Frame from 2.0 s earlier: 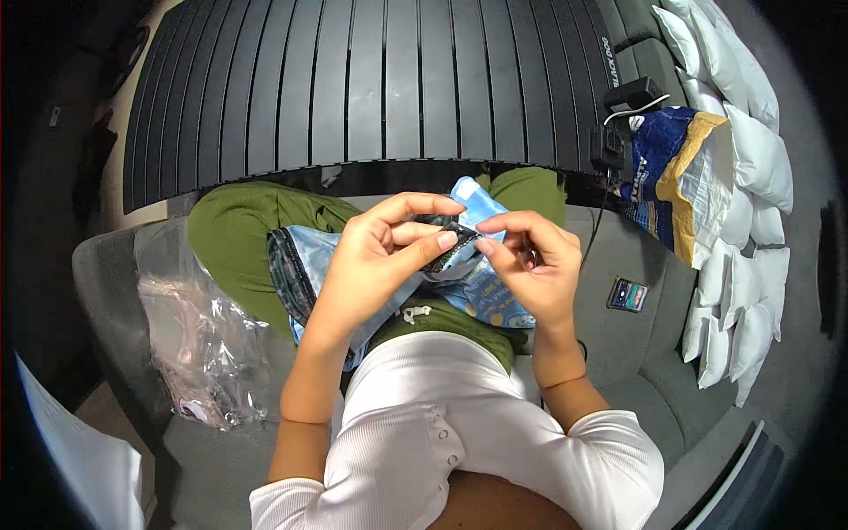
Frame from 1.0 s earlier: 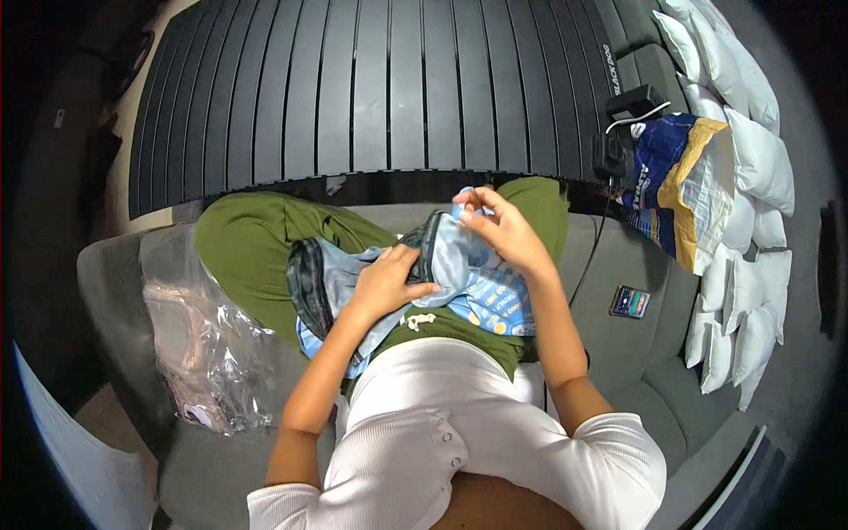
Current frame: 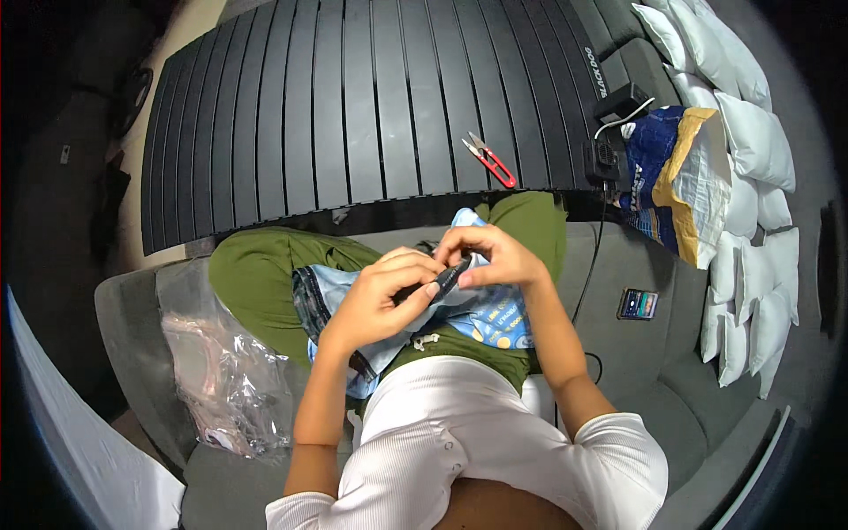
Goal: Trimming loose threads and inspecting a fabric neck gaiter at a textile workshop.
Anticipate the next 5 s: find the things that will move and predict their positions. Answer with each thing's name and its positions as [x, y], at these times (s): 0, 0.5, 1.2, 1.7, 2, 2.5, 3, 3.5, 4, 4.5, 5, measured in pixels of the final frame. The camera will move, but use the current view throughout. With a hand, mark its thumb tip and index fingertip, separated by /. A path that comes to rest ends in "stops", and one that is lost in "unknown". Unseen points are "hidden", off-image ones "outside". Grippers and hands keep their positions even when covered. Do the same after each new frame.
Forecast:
camouflage neck gaiter with pale blue inside: [398, 307] [409, 309] [422, 309] [435, 308] [437, 306] [451, 334] [407, 333] [440, 318] [426, 321] [447, 305] [430, 301]
left hand: [432, 285]/[433, 275] [412, 271]/[418, 281] [391, 316]/[354, 323] [400, 292]/[356, 308] [404, 301]/[373, 315] [398, 354]/[390, 344] [438, 326]/[426, 322] [420, 288]/[373, 296] [443, 290]/[419, 308] [394, 311]/[396, 306] [442, 262]/[441, 258]
right hand: [462, 290]/[438, 258] [462, 282]/[469, 287] [508, 257]/[486, 247] [526, 216]/[502, 227] [548, 228]/[530, 237] [580, 300]/[571, 281] [474, 333]/[438, 278] [547, 280]/[549, 273] [457, 315]/[463, 296] [543, 277]/[550, 266] [451, 294]/[444, 281]

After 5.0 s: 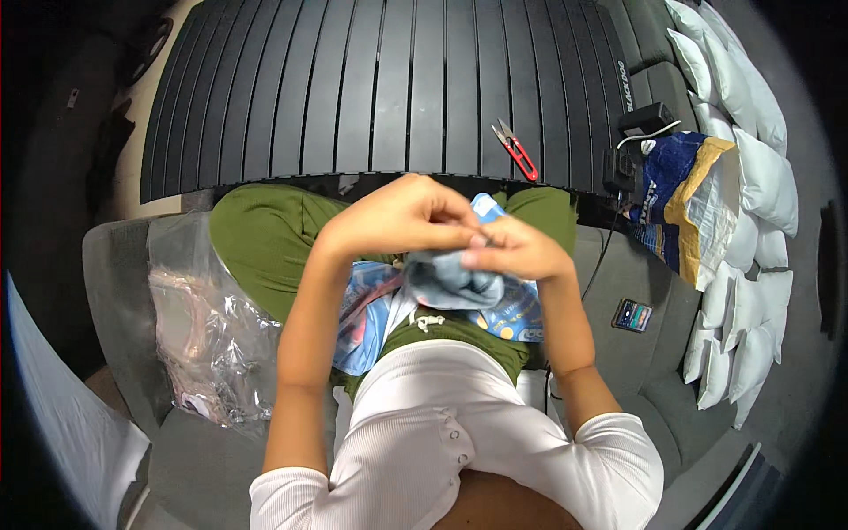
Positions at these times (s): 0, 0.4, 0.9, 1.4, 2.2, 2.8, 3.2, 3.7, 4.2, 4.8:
camouflage neck gaiter with pale blue inside: [450, 278] [605, 232] [738, 265] [744, 282] [556, 226] [556, 233] [521, 230] [454, 266] [453, 237] [427, 208]
left hand: [469, 239]/[466, 236] [422, 230]/[411, 220] [465, 204]/[469, 200] [552, 267]/[554, 181] [382, 259]/[374, 247] [436, 191]/[412, 197] [355, 274]/[356, 264] [362, 323]/[332, 332] [270, 245]/[261, 278] [206, 217]/[230, 226]
right hand: [475, 274]/[465, 261] [690, 230]/[663, 200] [799, 292]/[811, 266] [819, 306]/[782, 266] [751, 165]/[733, 168] [638, 249]/[636, 196] [662, 258]/[659, 222] [578, 252]/[575, 244] [622, 242]/[615, 241] [645, 220]/[635, 212]

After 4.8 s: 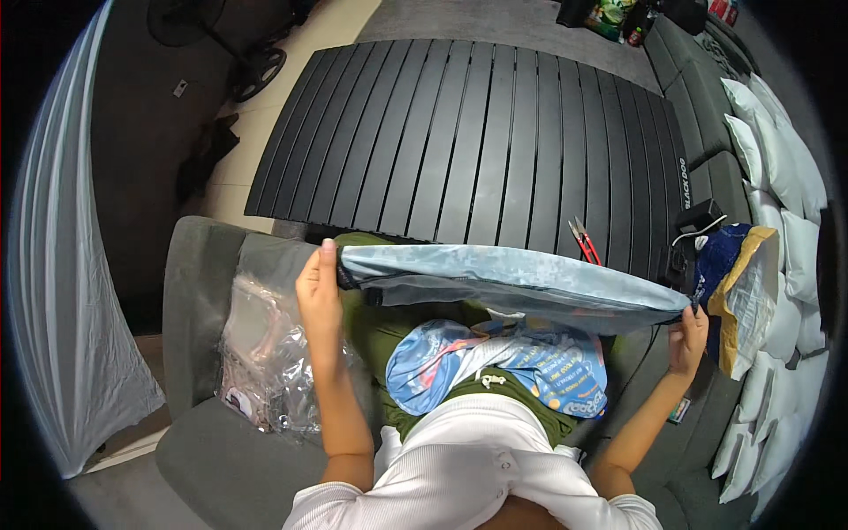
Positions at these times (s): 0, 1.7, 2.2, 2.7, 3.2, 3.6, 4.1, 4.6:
camouflage neck gaiter with pale blue inside: [510, 282] [532, 297] [550, 295] [498, 336] [505, 345] [519, 346] [516, 348] [512, 344]
left hand: [334, 246]/[350, 260] [337, 264]/[314, 222] [293, 278]/[280, 248] [359, 354]/[359, 359] [375, 274]/[370, 289] [415, 315]/[413, 291] [401, 320]/[419, 290] [406, 288]/[411, 283]
right hand: [685, 309]/[677, 302] [703, 301]/[694, 293] [699, 333]/[696, 313] [672, 391]/[669, 386] [660, 407]/[653, 409] [671, 405]/[670, 413] [568, 301]/[577, 291] [667, 335]/[667, 338]

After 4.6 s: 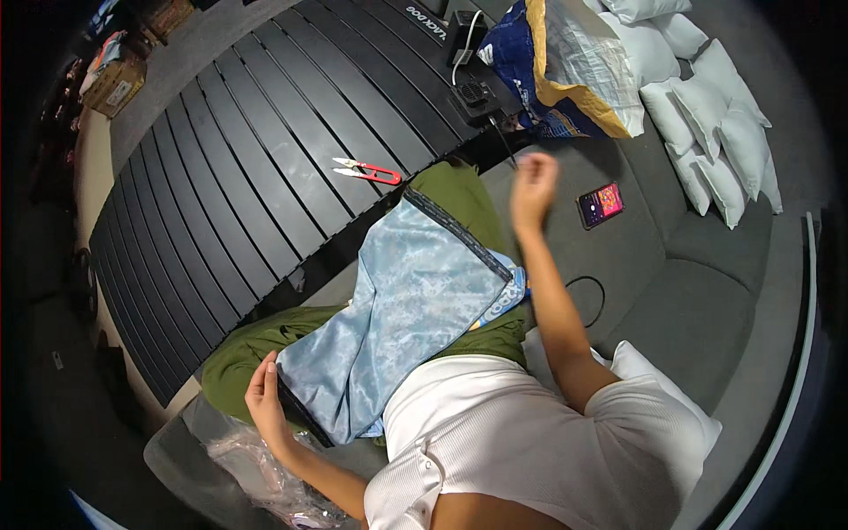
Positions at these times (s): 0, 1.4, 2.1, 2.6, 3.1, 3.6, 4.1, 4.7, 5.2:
camouflage neck gaiter with pale blue inside: [392, 311] [346, 326] [365, 320] [353, 298] [246, 165] [281, 173] [283, 179] [286, 177] [238, 224]
left hand: [269, 365]/[272, 354] [254, 421]/[247, 411] [307, 414]/[268, 382] [244, 380]/[224, 368] [144, 276]/[136, 269] [222, 281]/[221, 283] [235, 292]/[233, 298] [226, 290]/[224, 296] [303, 215]/[310, 218]
right hand: [527, 163]/[530, 164] [493, 192]/[497, 180] [486, 220]/[505, 217] [493, 134]/[476, 141] [423, 10]/[412, 12] [410, 101]/[414, 106] [419, 115]/[423, 111] [406, 122]/[415, 114] [320, 238]/[313, 231]

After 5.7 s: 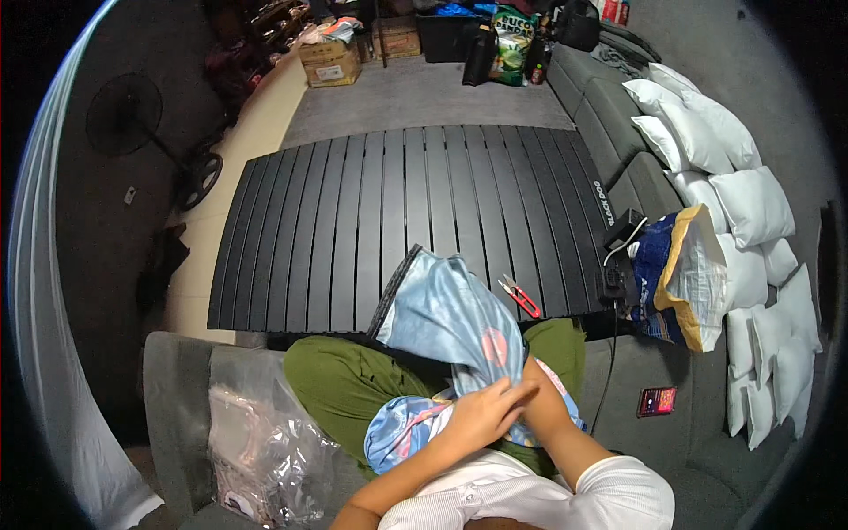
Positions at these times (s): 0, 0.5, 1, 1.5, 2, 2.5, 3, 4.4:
camouflage neck gaiter with pale blue inside: [453, 318] [453, 349] [465, 280] [499, 308] [484, 322] [429, 365] [463, 392] [428, 334]
left hand: [516, 405]/[533, 383] [516, 431]/[541, 401] [509, 394]/[511, 372] [458, 343]/[482, 335] [420, 417]/[439, 417] [456, 420]/[469, 419] [456, 400]/[470, 387] [355, 264]/[377, 254]
right hand: [469, 294]/[461, 288] [502, 399]/[497, 382] [502, 385]/[509, 344] [496, 376]/[513, 328] [503, 389]/[507, 352] [461, 358]/[473, 360] [456, 412]/[443, 411] [501, 331]/[517, 310]

